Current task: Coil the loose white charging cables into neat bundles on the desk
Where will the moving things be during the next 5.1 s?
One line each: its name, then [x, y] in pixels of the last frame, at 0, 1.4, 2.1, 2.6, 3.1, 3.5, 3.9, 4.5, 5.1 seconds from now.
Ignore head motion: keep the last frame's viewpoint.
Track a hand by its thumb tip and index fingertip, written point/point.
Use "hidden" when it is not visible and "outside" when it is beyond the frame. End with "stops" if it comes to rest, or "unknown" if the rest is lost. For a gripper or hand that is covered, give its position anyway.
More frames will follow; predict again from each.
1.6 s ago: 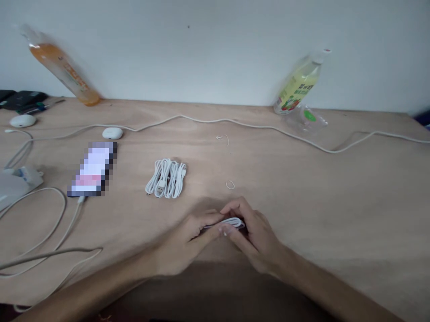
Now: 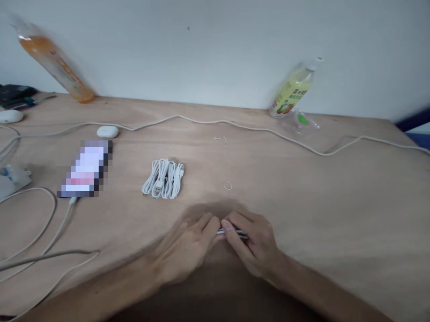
white charging cable: [225, 233] hidden [228, 231] [227, 229] [225, 226] [225, 224] [216, 225] [230, 230] [228, 229]
left hand: [225, 234]/[217, 237] [222, 223]/[225, 235] [224, 226]/[220, 228] [226, 234]/[220, 252] [227, 228]/[222, 229] [226, 227]/[220, 241] [223, 230]/[227, 229] [220, 225]/[220, 223] [218, 227]/[218, 222]
right hand: [225, 220]/[231, 242] [225, 222]/[228, 228] [231, 211]/[233, 239] [232, 229]/[236, 242] [231, 208]/[235, 237] [230, 217]/[229, 225] [234, 211]/[236, 236] [231, 207]/[241, 238] [223, 207]/[244, 236]

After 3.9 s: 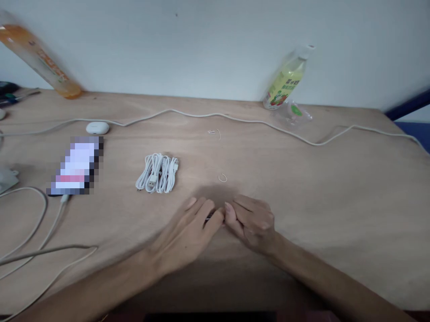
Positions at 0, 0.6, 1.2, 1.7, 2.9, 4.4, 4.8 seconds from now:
white charging cable: [210, 216] [225, 221] [223, 219] [205, 190] [195, 185] [202, 187] [203, 189]
white twist tie: [222, 177] [222, 177] [222, 177] hidden [197, 195] [202, 196] [203, 199]
left hand: [217, 220]/[222, 220] [215, 216]/[215, 215] [213, 218]/[213, 214] [198, 196]/[197, 214] [195, 185]/[192, 211] [200, 188]/[198, 210] [202, 192]/[200, 216]
right hand: [228, 202]/[230, 226] [225, 198]/[235, 228] [217, 199]/[238, 225] [226, 179]/[223, 182] [205, 193]/[202, 201] [206, 197]/[204, 200] [207, 198]/[205, 200]

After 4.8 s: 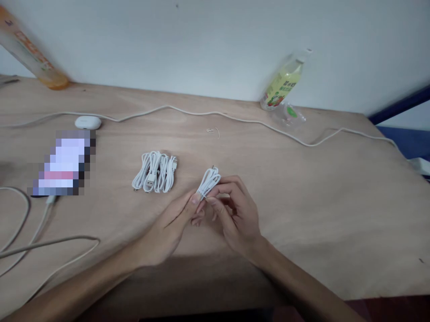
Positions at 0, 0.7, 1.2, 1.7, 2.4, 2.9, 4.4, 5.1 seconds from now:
white charging cable: [204, 189] [209, 194] [208, 198] [206, 197] [207, 196] stops
white twist tie: [205, 199] [209, 195] [205, 199] [207, 196] [208, 195] [207, 195] [209, 190] [207, 193]
left hand: [204, 192]/[201, 216] [207, 197]/[198, 221] [208, 193]/[201, 211] [207, 201]/[210, 195] [201, 203]/[209, 191] [200, 203]/[212, 187] [192, 204]/[208, 196] [196, 204]/[205, 194]
right hand: [209, 198]/[207, 200] [208, 195]/[226, 184] [206, 196]/[210, 192] [206, 189]/[210, 189] [208, 190]/[212, 191] [207, 191]/[212, 193] [211, 188]/[210, 191] [208, 191]/[212, 192]

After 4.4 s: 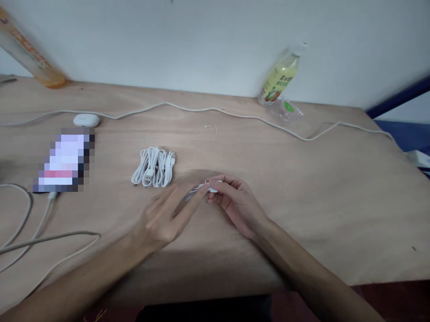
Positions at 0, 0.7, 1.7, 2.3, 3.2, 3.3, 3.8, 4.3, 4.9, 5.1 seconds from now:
white charging cable: [205, 188] [206, 189] [202, 191] [197, 181] [201, 185] [201, 185] [201, 186] [201, 189] [200, 199] [199, 200]
white twist tie: [206, 183] [204, 186] hidden hidden [204, 187] [204, 187] [204, 188] [206, 187] [203, 196] [202, 198]
left hand: [190, 198]/[205, 189] [193, 198]/[202, 188] [193, 193]/[198, 187] [201, 184]/[206, 190] [204, 187]/[208, 191] [205, 188]/[208, 189] [205, 189]/[207, 187] [210, 189]/[207, 188] [211, 206]/[204, 200] [212, 206]/[202, 202]
right hand: [208, 181]/[207, 185] [205, 184]/[210, 186] [199, 187]/[206, 190] [216, 175]/[214, 179] [209, 186]/[202, 193] [208, 187]/[202, 192] [204, 187]/[205, 197] [206, 186]/[209, 196] [204, 191]/[208, 201] [202, 192]/[208, 204]

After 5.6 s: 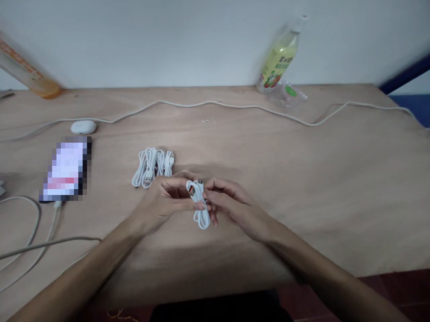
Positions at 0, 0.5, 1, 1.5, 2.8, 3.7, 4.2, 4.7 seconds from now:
white charging cable: [200, 203] [201, 209] [200, 211] [204, 202] [208, 200] [209, 212] [206, 211] [204, 211]
white twist tie: [204, 199] [207, 206] [206, 209] [208, 200] [210, 198] hidden hidden hidden
left hand: [214, 207]/[201, 204] [214, 214]/[205, 209] [210, 215]/[207, 209] [216, 205]/[210, 185] [216, 201]/[210, 181] [218, 212]/[219, 194] [217, 204]/[219, 186] [217, 201]/[219, 185]
right hand: [201, 191]/[204, 204] [200, 197]/[204, 211] [198, 203]/[206, 217] [200, 191]/[205, 206] [213, 193]/[219, 212] [208, 211]/[212, 211] [211, 204]/[214, 215] [211, 208]/[211, 212]

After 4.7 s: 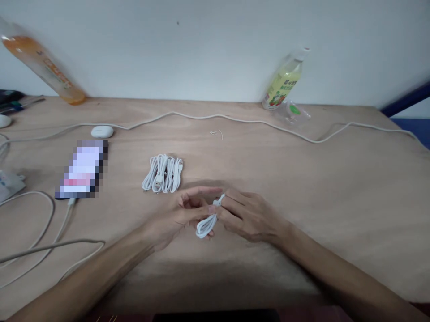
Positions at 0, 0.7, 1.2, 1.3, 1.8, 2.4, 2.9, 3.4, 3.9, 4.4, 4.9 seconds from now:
white charging cable: [211, 217] [215, 200] [217, 206] [218, 206] [217, 217] [214, 201] [214, 205] [221, 212] [221, 201] [217, 203] [216, 204]
left hand: [225, 208]/[226, 193] [217, 203]/[219, 211] [226, 208]/[218, 217] [225, 207]/[220, 213] [226, 213]/[217, 221] [219, 196]/[217, 202] [222, 200]/[217, 209] [224, 208]/[227, 202] [220, 197]/[221, 185] [215, 203]/[216, 202] [211, 203]/[218, 201]
right hand: [218, 215]/[217, 220] [221, 199]/[225, 212] [221, 204]/[225, 220] [222, 205]/[226, 220] [225, 216]/[216, 221] [220, 200]/[217, 199] [217, 202]/[216, 204] [221, 200]/[219, 206] [222, 191]/[217, 198] [215, 193]/[214, 201] [215, 193]/[216, 200]

